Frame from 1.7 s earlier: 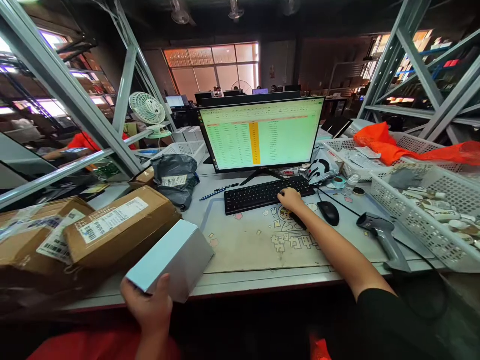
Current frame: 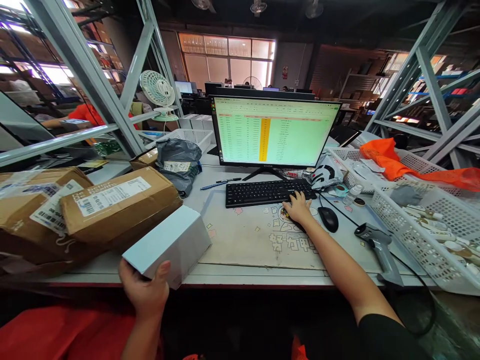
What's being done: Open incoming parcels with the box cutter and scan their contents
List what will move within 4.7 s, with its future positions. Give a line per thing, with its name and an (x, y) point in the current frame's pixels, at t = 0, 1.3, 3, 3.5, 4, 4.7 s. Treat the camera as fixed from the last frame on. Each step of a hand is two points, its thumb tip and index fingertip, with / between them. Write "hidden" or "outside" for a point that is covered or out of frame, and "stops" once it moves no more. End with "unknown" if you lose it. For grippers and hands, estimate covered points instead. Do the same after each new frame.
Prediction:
white product box: (169, 247) (89, 344) hidden hidden hidden hidden
cardboard parcel with shipping label: (120, 209) (120, 209) (180, 238) (212, 235) (145, 264) (185, 248)
gray barcode scanner: (379, 249) hidden (382, 249) hidden hidden (368, 252)
left hand: (173, 257)/(137, 251) outside (159, 243)/(154, 210) (210, 237)/(213, 213) (115, 297)/(109, 253) (143, 264)/(129, 241)

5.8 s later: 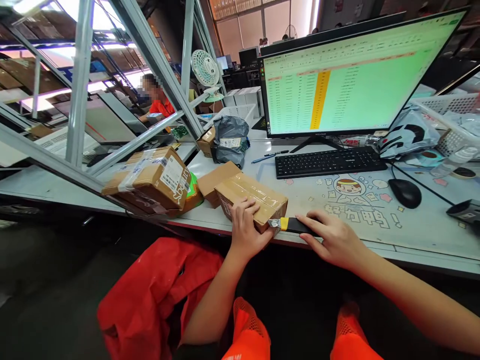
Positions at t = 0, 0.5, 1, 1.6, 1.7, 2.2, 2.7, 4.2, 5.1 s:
cardboard parcel with shipping label: (252, 201) (237, 207) (259, 195) (271, 188) (269, 189) (269, 192) (266, 194) (271, 204) (271, 208)
black and yellow box cutter: (295, 226) (366, 205) (344, 231) (301, 218) (303, 213) (307, 216) (359, 212) (370, 217) (370, 217)
left hand: (271, 222)/(260, 208) (217, 230)/(217, 223) (226, 197)/(233, 193) (284, 218)/(273, 200) (282, 212)/(271, 199) (282, 209)/(270, 200) (258, 205)/(253, 185) (294, 225)/(293, 211) (285, 213)/(287, 209)
right hand: (303, 233)/(296, 216) (363, 210)/(363, 197) (347, 238)/(341, 221) (307, 227)/(302, 210) (307, 224)/(303, 208) (310, 223)/(307, 208) (361, 217)/(354, 207) (302, 222)/(291, 209) (290, 210)/(286, 199)

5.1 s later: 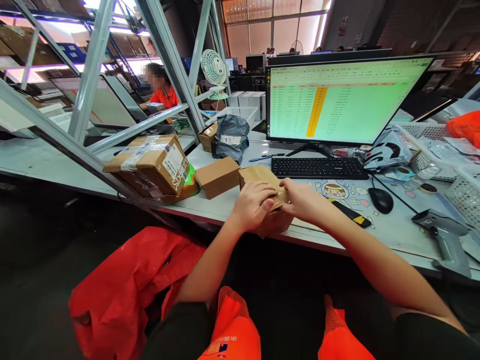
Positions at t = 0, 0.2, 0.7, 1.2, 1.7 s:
left hand: (277, 201)/(279, 200) (279, 198)/(276, 196) (268, 205)/(263, 204) (257, 213)/(257, 216) (250, 202)/(251, 183)
right hand: (281, 202)/(279, 192) (285, 203)/(277, 191) (288, 205)/(284, 196) (298, 200)/(288, 194) (266, 235)/(264, 222)

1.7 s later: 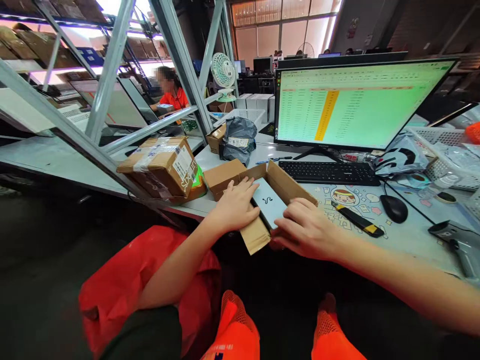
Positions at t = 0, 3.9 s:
gray barcode scanner: (460, 243) outside
left hand: (259, 206)/(260, 186) (264, 213)/(254, 203)
right hand: (276, 241)/(273, 227) (457, 260)/(451, 261)

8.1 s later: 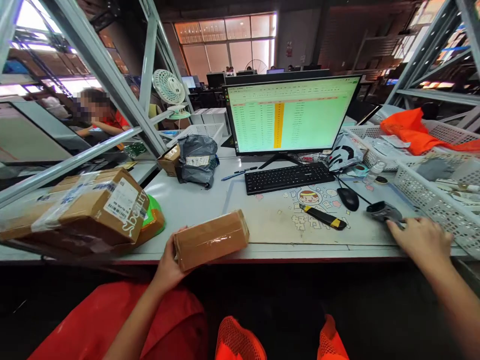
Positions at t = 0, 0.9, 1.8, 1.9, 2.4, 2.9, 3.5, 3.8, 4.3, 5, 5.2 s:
small brown cardboard box: (211, 240) (227, 225) (224, 220) (224, 219) (222, 224) (229, 225) (248, 222) (251, 222) (258, 225) (268, 226) (262, 227)
black and yellow box cutter: (323, 217) (323, 217) (263, 235) (263, 239) (298, 202) (308, 221) (283, 249) (299, 234) (295, 229) (346, 227) (320, 216)
left hand: (202, 258)/(182, 228) (201, 226)/(204, 222) (235, 236)/(229, 225) (235, 236)/(229, 226) (216, 243)/(217, 234) (198, 214)/(203, 211) (259, 249)/(248, 230) (264, 246)/(254, 228) (254, 236)/(246, 220) (264, 234)/(255, 222) (248, 220)/(245, 216)
right hand: (380, 214)/(389, 220) (304, 179)/(310, 177) (269, 243)/(263, 229) (271, 245)/(264, 231) (298, 212)/(296, 201) (309, 227)/(305, 214) (291, 258)/(283, 241) (306, 239)/(299, 224) (302, 238)/(294, 225) (344, 230)/(344, 228) (316, 218)/(316, 212)

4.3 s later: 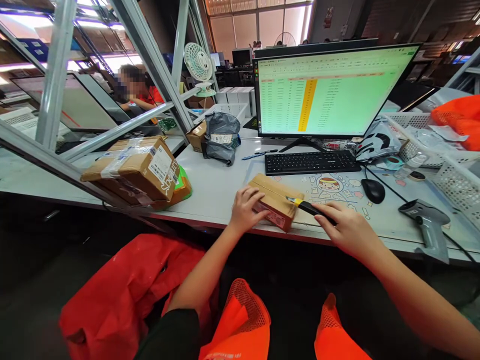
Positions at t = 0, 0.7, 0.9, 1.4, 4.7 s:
small brown cardboard box: (275, 202) (285, 203) (279, 204) (286, 209) hidden
black and yellow box cutter: (311, 209) (365, 217) (338, 203) hidden (355, 205)
left hand: (270, 211)/(264, 195) (280, 210)/(273, 199) (267, 195)/(264, 192) (273, 204)/(266, 197) (312, 211)/(299, 193)
right hand: (318, 216)/(311, 204) (362, 219)/(362, 219) (334, 204)/(334, 199) (289, 199)/(290, 197) (358, 233)/(357, 210)

